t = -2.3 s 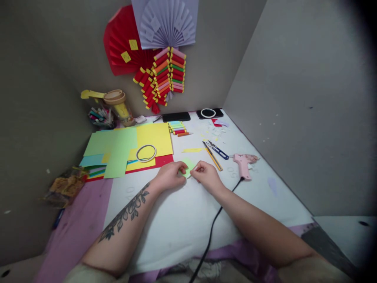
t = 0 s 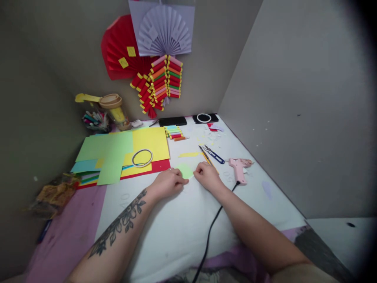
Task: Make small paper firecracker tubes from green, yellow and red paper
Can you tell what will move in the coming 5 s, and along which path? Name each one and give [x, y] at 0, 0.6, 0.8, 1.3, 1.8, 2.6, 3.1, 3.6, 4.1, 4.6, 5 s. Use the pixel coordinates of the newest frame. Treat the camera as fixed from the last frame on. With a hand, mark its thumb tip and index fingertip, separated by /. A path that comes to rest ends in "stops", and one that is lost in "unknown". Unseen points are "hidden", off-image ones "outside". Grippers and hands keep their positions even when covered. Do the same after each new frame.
small green paper square: [186, 171] [186, 156] [168, 157] [166, 154] [161, 160] [158, 159] [156, 160] [162, 161] [163, 162] [162, 162] [156, 162]
dark blue thread snips: [214, 155] [214, 155] [214, 155] [208, 149] [211, 150] [187, 163] [183, 171] [185, 171] [184, 170] [185, 168] [184, 165]
left hand: [181, 184]/[189, 183] [178, 170]/[172, 163] [177, 165]/[174, 164] [169, 165]/[167, 166] [170, 168]/[171, 169] [167, 166]/[166, 174] [165, 167]/[163, 175] [169, 169]/[166, 179] [171, 170]/[168, 179] [170, 169]/[168, 178] [168, 167]/[169, 166]
right hand: [198, 172]/[198, 175] [196, 161]/[200, 164] [181, 163]/[187, 165] [212, 151]/[210, 151] [217, 155]/[214, 154] [187, 162]/[181, 168] [182, 166]/[180, 174] [183, 164]/[179, 173] [183, 163]/[181, 174] [184, 163]/[184, 174] [182, 169]/[180, 162]

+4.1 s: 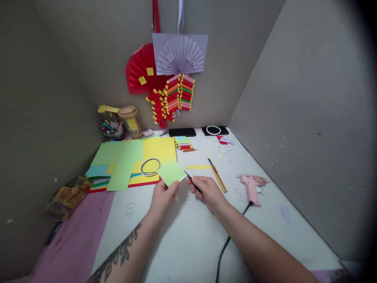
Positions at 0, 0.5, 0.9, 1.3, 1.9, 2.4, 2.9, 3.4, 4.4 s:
small green paper square: [171, 173] [171, 173] [165, 172] [179, 180] [192, 192] [193, 195] [198, 198] [189, 191] [190, 184]
dark blue thread snips: [193, 183] [194, 181] [193, 178] [191, 190] [194, 192] [194, 194] [192, 198] [187, 194] [195, 185]
left hand: [179, 182]/[175, 191] [179, 181]/[176, 189] [177, 178]/[177, 177] [186, 186]/[187, 182] [192, 197]/[196, 196] [193, 198]/[195, 203] [194, 200]/[198, 205] [189, 195]/[192, 200] [189, 191]/[193, 190]
right hand: [192, 176]/[189, 187] [193, 176]/[192, 188] [191, 181]/[189, 174] [190, 181]/[188, 178] [199, 176]/[200, 179] [195, 181]/[195, 183] [194, 181]/[194, 186] [195, 181]/[193, 183] [213, 148]/[213, 149]

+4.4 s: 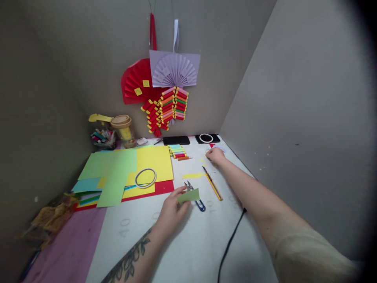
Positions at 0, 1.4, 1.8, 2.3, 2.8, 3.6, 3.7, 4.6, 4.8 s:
small green paper square: [189, 196] [181, 206] [189, 220] [191, 203] [190, 195] stops
dark blue thread snips: [196, 198] [200, 179] stops
thin roll of double-sided tape: [145, 178] [145, 178] [145, 178] [146, 178] [161, 175] [185, 187] [185, 187] [146, 182] [146, 182]
left hand: [187, 202]/[191, 201] [172, 196]/[170, 198] [180, 200]/[180, 203] [143, 187]/[146, 186] [158, 183]/[158, 185] [176, 197]/[178, 198] [176, 196]/[177, 198] [163, 189]/[166, 185] [179, 205]/[184, 198]
right hand: [207, 156]/[207, 157] [187, 203]/[183, 193] [184, 196]/[185, 199] [192, 187]/[190, 191] [193, 182]/[190, 183] [194, 185]/[188, 182] [193, 185]/[189, 185] [197, 188]/[194, 178] [194, 190]/[192, 179]

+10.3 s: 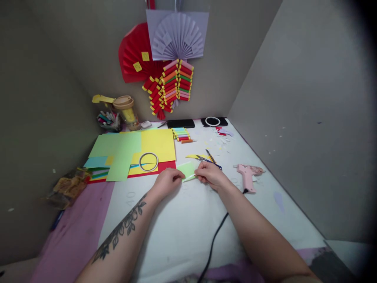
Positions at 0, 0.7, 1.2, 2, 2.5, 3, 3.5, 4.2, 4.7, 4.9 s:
small green paper square: [187, 171] [187, 171] [187, 171] [187, 171] [187, 171] [187, 171] [187, 170] [176, 165] [170, 162] [166, 159]
dark blue thread snips: [208, 161] [208, 161] [208, 161] [208, 161] [208, 161] [208, 161] [208, 161] [208, 161] [205, 162] [198, 160]
left hand: [179, 179]/[185, 179] [180, 181]/[185, 179] [179, 181]/[185, 179] [179, 181]/[186, 181] [179, 181]/[187, 181] [180, 181]/[189, 180] [176, 181]/[182, 181] [180, 174]/[176, 167] [176, 171]/[171, 164] [171, 167]/[166, 162]
right hand: [195, 173]/[199, 172] [195, 174]/[199, 173] [196, 173]/[200, 173] [200, 174]/[200, 175] [200, 174]/[200, 176] [197, 175]/[200, 176] [198, 172]/[202, 173] [211, 158]/[209, 160] [208, 165]/[209, 163] [200, 167]/[201, 163]

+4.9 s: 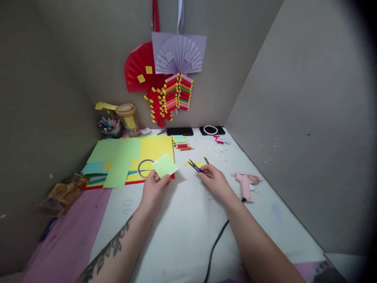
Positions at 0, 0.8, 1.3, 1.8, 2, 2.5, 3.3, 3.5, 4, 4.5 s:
small green paper square: [165, 166] [168, 168] [169, 169] [169, 169] [168, 170] [183, 185] [179, 187] stops
dark blue thread snips: [197, 167] [185, 179] [185, 179] [184, 176] [184, 175] [194, 172] [179, 181] stops
left hand: [170, 174]/[165, 169] [174, 176]/[169, 170] [175, 178]/[170, 169] [175, 178]/[171, 169] [174, 177]/[170, 169] [182, 189]/[180, 182] [173, 180]/[175, 178] stops
right hand: [199, 174]/[199, 171] [186, 178]/[183, 182] [185, 178]/[183, 182] [185, 178]/[183, 182] [185, 178]/[183, 182] [194, 175]/[192, 167] [185, 185]/[181, 176] stops

